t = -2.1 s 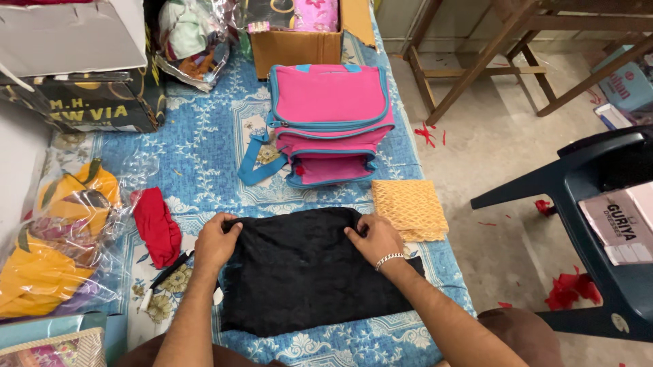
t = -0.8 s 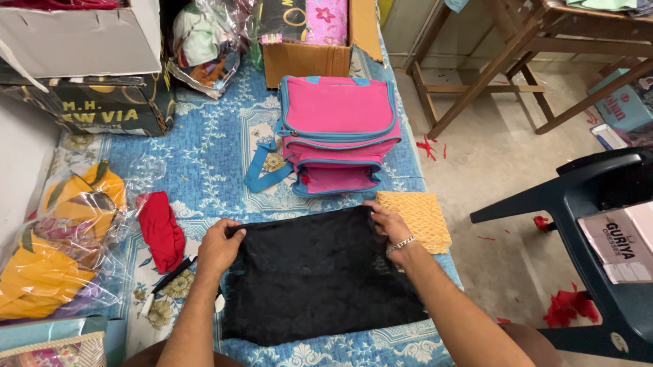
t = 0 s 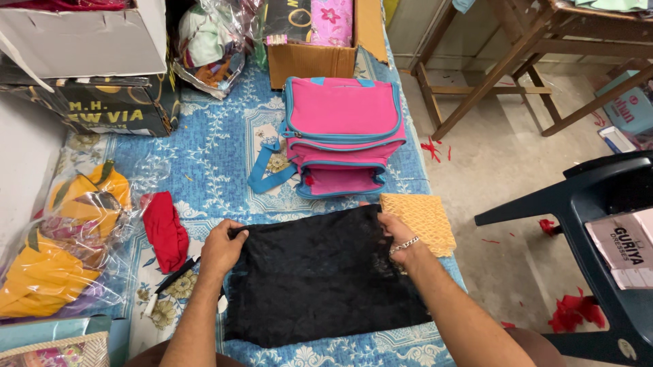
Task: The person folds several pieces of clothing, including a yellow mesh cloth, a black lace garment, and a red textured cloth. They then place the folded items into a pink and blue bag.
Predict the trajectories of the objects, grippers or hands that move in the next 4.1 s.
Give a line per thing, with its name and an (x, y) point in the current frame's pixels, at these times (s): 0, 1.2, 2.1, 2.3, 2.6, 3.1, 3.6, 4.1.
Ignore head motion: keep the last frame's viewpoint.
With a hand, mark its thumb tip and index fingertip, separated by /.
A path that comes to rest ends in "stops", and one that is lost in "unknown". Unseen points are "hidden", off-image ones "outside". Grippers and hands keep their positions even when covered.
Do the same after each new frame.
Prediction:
black lace garment: (321, 276) (324, 272) (326, 272) (324, 269) (318, 260) (320, 252) (326, 253) (326, 260)
left hand: (247, 231)/(242, 229) (244, 229)/(238, 228) (286, 299)/(284, 286) (276, 275)/(273, 264) (258, 243)/(251, 234) (283, 232)/(272, 209) (321, 278)/(305, 247) (307, 287)/(293, 254)
right hand: (373, 211)/(359, 202) (400, 198)/(405, 178) (394, 288)/(395, 275) (394, 254)/(397, 245) (379, 215)/(382, 208) (364, 217)/(367, 202) (377, 250)/(382, 223) (365, 285)/(381, 254)

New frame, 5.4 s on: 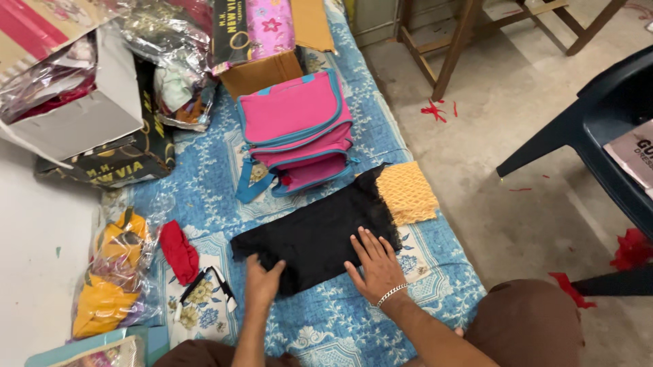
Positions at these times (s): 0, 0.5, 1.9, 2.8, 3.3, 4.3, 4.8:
black lace garment: (314, 234) (343, 217) (333, 227) (304, 245) (326, 223) (341, 223) (346, 217)
left hand: (284, 260)/(261, 250) (368, 246)/(342, 224) (303, 269)/(293, 262) (271, 261)/(251, 253) (349, 233)/(346, 210) (365, 270)/(349, 235) (347, 242)/(330, 220)
right hand: (348, 264)/(355, 235) (361, 261)/(369, 228) (357, 266)/(345, 245) (352, 261)/(353, 237) (360, 257)/(367, 231) (360, 255)/(365, 236) (364, 249)/(374, 226)

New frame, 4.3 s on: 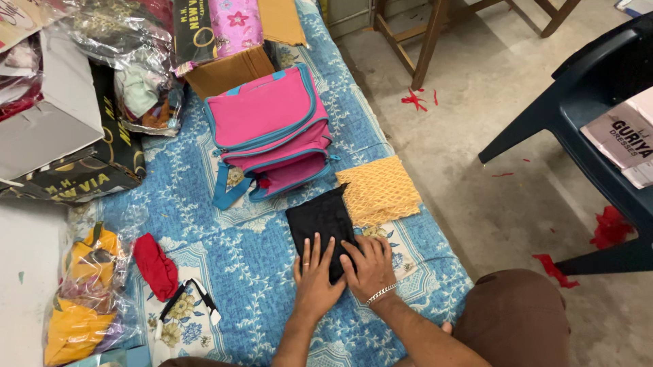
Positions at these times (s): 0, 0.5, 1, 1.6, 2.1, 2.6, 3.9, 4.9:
black lace garment: (321, 226) (329, 218) (335, 224) (293, 286) (263, 303) (253, 301) (259, 352) (259, 352)
yellow mesh cloth: (379, 191) (379, 191) (379, 191) (375, 196) (312, 234) (263, 300) outside outside
red textured cloth: (155, 266) (155, 266) (155, 266) (155, 266) (155, 266) (155, 266) (155, 266) (291, 249)
left hand: (349, 274)/(332, 238) (329, 246)/(310, 223) (323, 241)/(316, 231) (285, 286)/(283, 273) (262, 285)/(273, 275) (250, 283)/(275, 271) (240, 268)/(225, 265) (253, 281)/(248, 273)
right hand: (343, 258)/(347, 239) (346, 253)/(356, 227) (350, 253)/(354, 233) (356, 236)/(360, 201) (324, 214)/(319, 208) (301, 264)/(292, 252) (275, 291)/(266, 263) (282, 276)/(286, 266)

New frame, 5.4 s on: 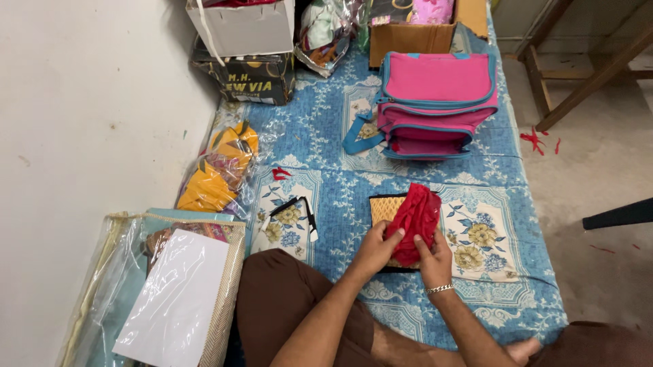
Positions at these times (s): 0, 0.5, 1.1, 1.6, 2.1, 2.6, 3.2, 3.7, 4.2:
black lace garment: (386, 198) (386, 198) (386, 198) (386, 198) (386, 198) (386, 198) (386, 198) (386, 198) (398, 264)
yellow mesh cloth: (388, 219) (388, 219) (388, 219) (388, 219) (388, 219) (388, 219) (388, 219) (388, 219) (421, 235)
red textured cloth: (414, 223) (414, 238) (411, 238) (423, 232) (426, 231) (447, 197) (400, 222) stops
left hand: (404, 231)/(402, 228) (394, 235)/(403, 236) (400, 222)/(407, 219) (402, 223)/(399, 216) (408, 225)/(400, 207) (376, 201)/(388, 205) (392, 224)/(381, 211) (388, 230)/(362, 221) (397, 230)/(392, 223)
right hand: (417, 236)/(422, 222) (420, 252)/(424, 229) (430, 244)/(426, 222) (465, 242)/(459, 219) (466, 235)/(463, 219) (439, 214)/(445, 197) (411, 227)/(415, 209) (409, 227)/(419, 209) (410, 226)/(413, 222)

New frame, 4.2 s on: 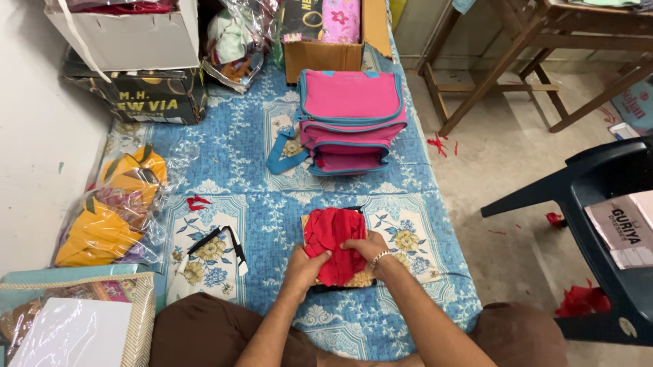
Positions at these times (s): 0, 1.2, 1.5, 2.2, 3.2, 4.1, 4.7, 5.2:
black lace garment: (335, 287) (325, 213) (335, 241) (339, 247) (338, 248) (312, 231) (332, 199) (322, 235)
yellow mesh cloth: (352, 275) (339, 214) (348, 219) (374, 227) (362, 231) (322, 235) (353, 233) (363, 222)
red textured cloth: (335, 243) (346, 223) (366, 218) (379, 243) hidden (337, 229) stops
left hand: (330, 251)/(325, 243) (340, 250)/(332, 225) (340, 240)/(342, 218) (323, 243)/(311, 240) (330, 247)/(321, 241) (331, 242)/(322, 235) (326, 232)/(333, 232) (335, 237)/(328, 220)
right hand: (343, 244)/(345, 239) (325, 239)/(351, 217) (348, 234)/(354, 217) (359, 243)/(373, 235) (349, 253)/(360, 239) (337, 254)/(344, 235) (325, 252)/(334, 230) (334, 253)/(340, 232)

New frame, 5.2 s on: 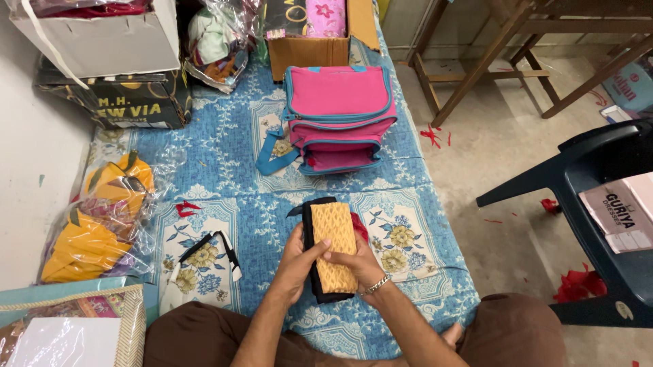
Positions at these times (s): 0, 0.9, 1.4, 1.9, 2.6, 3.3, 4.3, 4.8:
black lace garment: (311, 240) (375, 228) (389, 176) (320, 170) (314, 176) (335, 179) stops
yellow mesh cloth: (334, 245) (347, 228) (365, 194) (320, 163) (315, 166) (334, 168) stops
red textured cloth: (359, 228) (359, 228) (359, 228) (359, 228) (359, 228) (359, 228) (344, 234) (367, 223)
left hand: (327, 239)/(320, 221) (347, 251)/(330, 216) (320, 201)/(319, 178) (314, 187)/(317, 183) (310, 196)/(313, 192) (310, 184)/(319, 169) (338, 232)/(339, 236) (370, 257)/(364, 228)
right hand: (326, 255)/(332, 233) (349, 229)/(343, 228) (359, 192)/(369, 181) (339, 168)/(322, 156) (329, 168)/(317, 157) (343, 177)/(355, 159) (339, 257)/(346, 240) (360, 230)/(361, 221)

